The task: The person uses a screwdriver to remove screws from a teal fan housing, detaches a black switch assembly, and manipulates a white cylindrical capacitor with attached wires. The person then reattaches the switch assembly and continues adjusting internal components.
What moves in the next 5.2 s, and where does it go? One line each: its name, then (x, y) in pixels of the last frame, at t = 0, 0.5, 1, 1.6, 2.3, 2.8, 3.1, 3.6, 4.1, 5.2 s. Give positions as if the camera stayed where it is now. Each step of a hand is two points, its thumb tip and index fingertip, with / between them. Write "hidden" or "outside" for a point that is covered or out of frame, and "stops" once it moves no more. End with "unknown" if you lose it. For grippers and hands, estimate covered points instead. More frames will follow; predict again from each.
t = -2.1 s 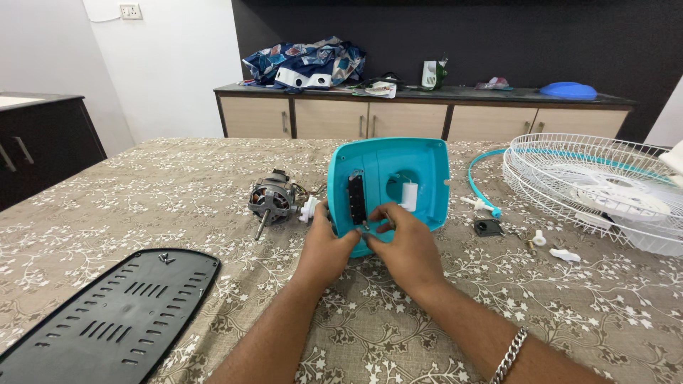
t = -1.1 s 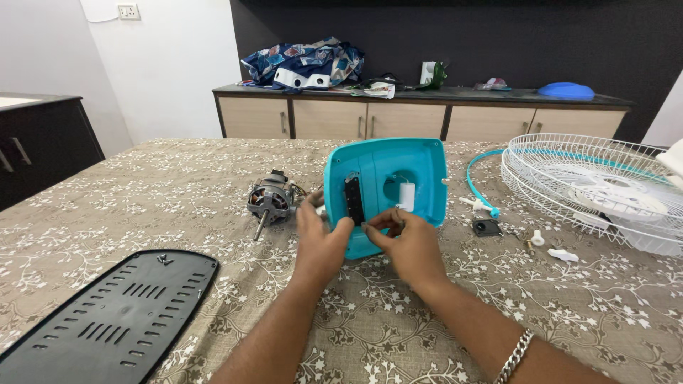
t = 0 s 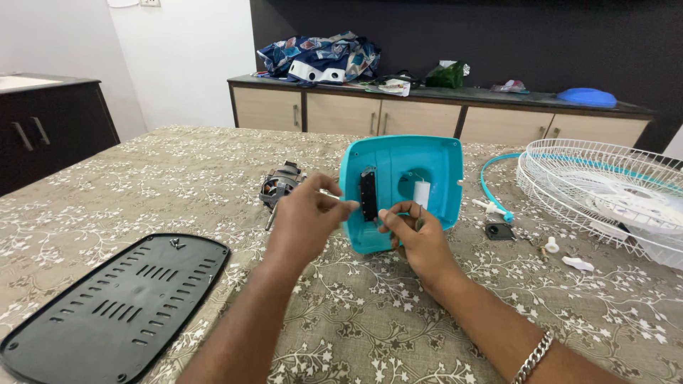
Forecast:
green-handled screwdriver: (418, 224) (418, 223) (415, 222) (414, 222) (415, 221) (412, 220) (409, 219) (397, 222) (395, 218) (394, 217)
left hand: (350, 203)/(335, 195) (205, 277)/(186, 266) (214, 253)/(212, 246) (238, 272)/(230, 266) (237, 266)/(233, 265) outside unknown
right hand: (384, 215)/(389, 218) (387, 211)/(392, 214) (382, 213)/(388, 218) (380, 215)/(386, 220) (381, 215)/(387, 220) (383, 211)/(382, 214) (379, 215)/(383, 204) (367, 225)/(374, 212) (363, 220)/(378, 209) (364, 223)/(370, 211)

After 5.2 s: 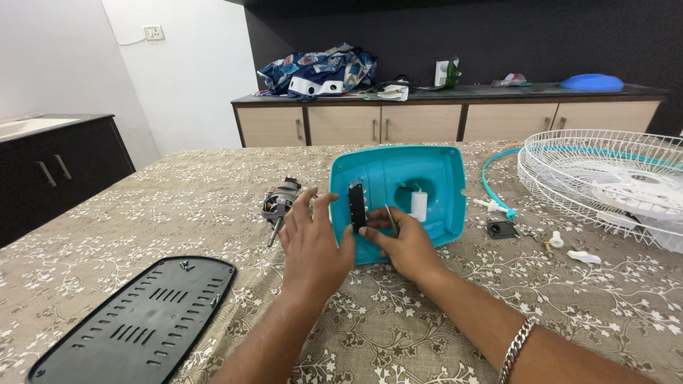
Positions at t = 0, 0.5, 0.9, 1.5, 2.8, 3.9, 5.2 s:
teal plastic fan housing: (397, 203) (396, 203) (394, 202) (399, 203) (397, 201) (397, 203) (381, 204)
black switch assembly: (357, 207) (356, 200) (350, 200) (364, 208) (332, 237) (374, 225) (546, 247)
green-handled screwdriver: (393, 223) (394, 223) (395, 225) (398, 222) (399, 237) hidden (558, 237)
left hand: (347, 233)/(330, 196) (373, 209)/(336, 200) (364, 208)/(340, 196) (365, 220)/(347, 205) (336, 253)/(327, 211) (320, 194)/(319, 205) (339, 218)/(331, 215)
right hand: (363, 231)/(368, 219) (371, 230)/(368, 221) (364, 232)/(367, 215) (374, 223)/(372, 224) (364, 239)/(369, 213) (367, 233)/(371, 203) (533, 257)/(550, 250)

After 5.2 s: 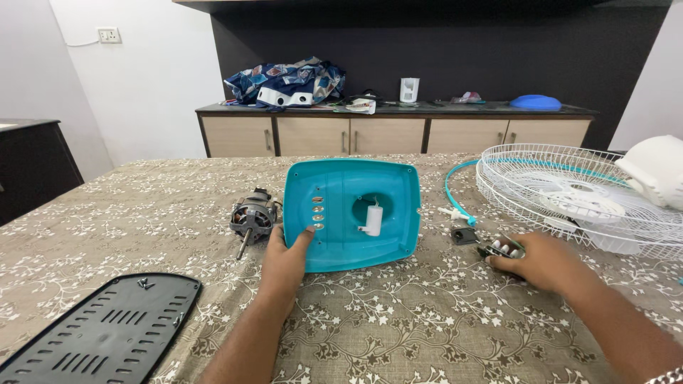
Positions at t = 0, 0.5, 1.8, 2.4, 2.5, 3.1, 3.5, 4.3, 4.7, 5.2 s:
black switch assembly: (502, 254) (488, 264) hidden (483, 269) stops
green-handled screwdriver: (512, 244) (508, 249) (406, 220) (398, 236) (406, 239) (395, 253) (395, 252) (383, 246) (379, 239) (389, 242)
left hand: (310, 229)/(301, 226) (301, 225)/(301, 224) (358, 237)/(360, 220) (364, 240)/(357, 232) stops
right hand: (491, 264)/(506, 257) (477, 261)/(488, 250) (396, 219)/(387, 207) (387, 241)/(393, 231) (392, 239)/(399, 238) (380, 256)/(392, 251) (380, 251)/(396, 253) (369, 249)/(377, 240) (370, 249)/(375, 234) (368, 257)/(367, 230)

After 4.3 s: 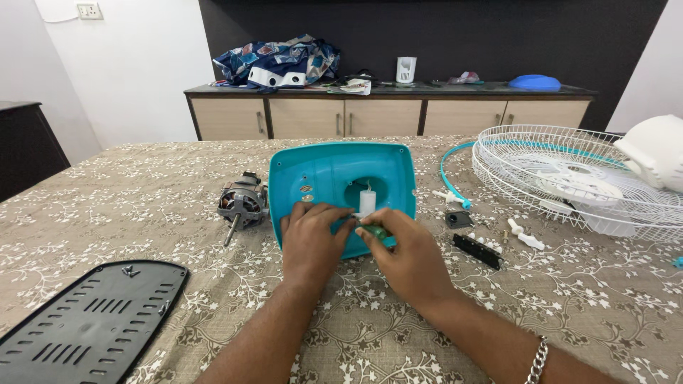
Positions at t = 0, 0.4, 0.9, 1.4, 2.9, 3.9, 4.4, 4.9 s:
green-handled screwdriver: (375, 229) (370, 222) (380, 226) (369, 231) (365, 229) (365, 226) (361, 226) (374, 238)
right hand: (360, 233)/(368, 223) (361, 233)/(366, 218) (358, 242)/(357, 213) (351, 250)/(352, 236) (360, 259)/(350, 240) (368, 249)/(356, 233) (367, 250)/(353, 234) (366, 247)/(364, 225)

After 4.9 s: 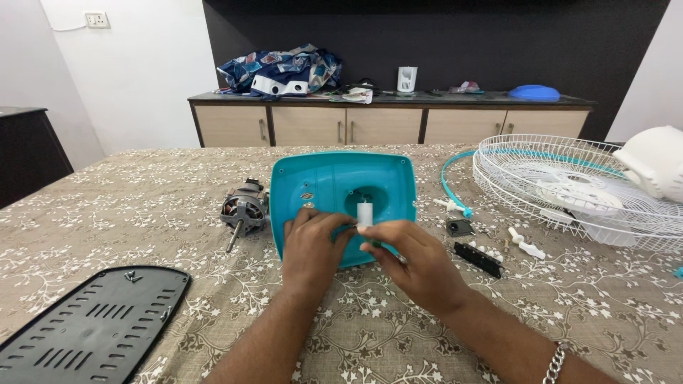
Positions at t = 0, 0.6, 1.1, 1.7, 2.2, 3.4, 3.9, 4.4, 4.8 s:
white capacitor with wires: (365, 215) (365, 215) (364, 217) (367, 222) (372, 214) (362, 222) (367, 218) (358, 235) (358, 223)
green-handled screwdriver: (375, 244) (381, 245) (410, 237) hidden hidden hidden hidden (380, 240) (389, 229)
small metal screw: hidden hidden (356, 228) (356, 225) (358, 226) hidden hidden (143, 333) (143, 333)
left hand: (354, 232)/(352, 222) (353, 231)/(352, 221) (358, 232)/(351, 228) (348, 230)/(356, 221) (357, 229)/(354, 224) (136, 331)/(127, 338) (131, 270)/(122, 289) (357, 266)/(338, 203) (352, 232)/(348, 209)
right hand: (366, 254)/(364, 232) (376, 252)/(366, 239) (411, 215)/(398, 200) (367, 224)/(373, 224) (369, 220)/(367, 219) (358, 229)/(362, 228) (364, 224)/(362, 220) (359, 245)/(352, 226) (365, 233)/(363, 218)

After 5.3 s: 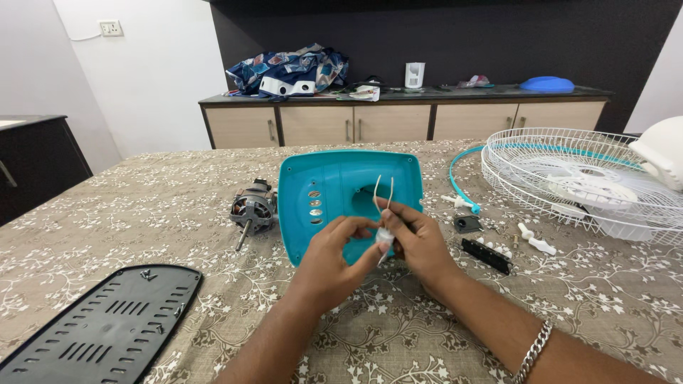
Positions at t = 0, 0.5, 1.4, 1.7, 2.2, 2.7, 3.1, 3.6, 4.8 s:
white capacitor with wires: (383, 240) (365, 276) (354, 281) (348, 280) (348, 280) (347, 281) (348, 284) stops
green-handled screwdriver: hidden hidden (384, 240) (403, 227) (374, 217) (361, 240) (358, 236) stops
left hand: (381, 246)/(372, 225) (356, 226)/(358, 222) (353, 225)/(357, 226) (342, 227)/(337, 225) (339, 223)/(336, 219) (336, 223)/(339, 214) (342, 222)/(347, 215) (345, 225)/(347, 216) (345, 227)/(347, 224)
right hand: (388, 215)/(376, 205) (365, 240)/(354, 233) (363, 246)/(355, 227) (424, 198)/(399, 210) (376, 235)/(365, 209) (370, 241)/(356, 248) (366, 234)/(359, 252) (363, 234)/(354, 250) (362, 239)/(354, 255)

